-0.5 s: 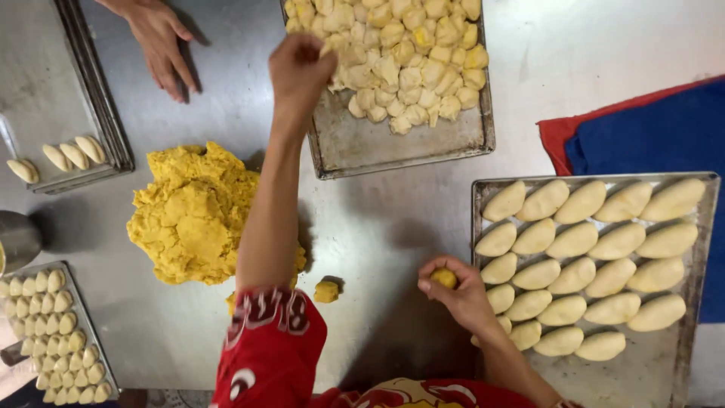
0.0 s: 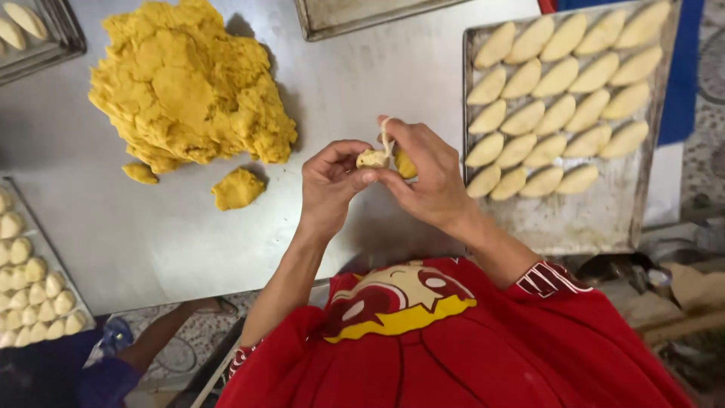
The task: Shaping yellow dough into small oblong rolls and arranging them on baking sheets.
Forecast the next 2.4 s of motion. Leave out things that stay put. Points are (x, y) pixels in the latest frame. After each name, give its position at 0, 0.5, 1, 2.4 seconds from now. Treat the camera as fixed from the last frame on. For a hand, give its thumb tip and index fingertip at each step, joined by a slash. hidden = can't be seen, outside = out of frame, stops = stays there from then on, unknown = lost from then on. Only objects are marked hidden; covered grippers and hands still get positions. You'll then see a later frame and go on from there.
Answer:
pale dough piece: (373, 158) (329, 243) (341, 243) (383, 340)
small yellow filling ball: (404, 163) (372, 218) (351, 253) (387, 337)
left hand: (374, 168)/(365, 140) (336, 243)/(338, 235) (350, 261)/(346, 239) (404, 387)/(427, 318)
right hand: (365, 163)/(375, 127) (330, 255)/(333, 251) (333, 289)/(338, 251) (401, 336)/(412, 318)

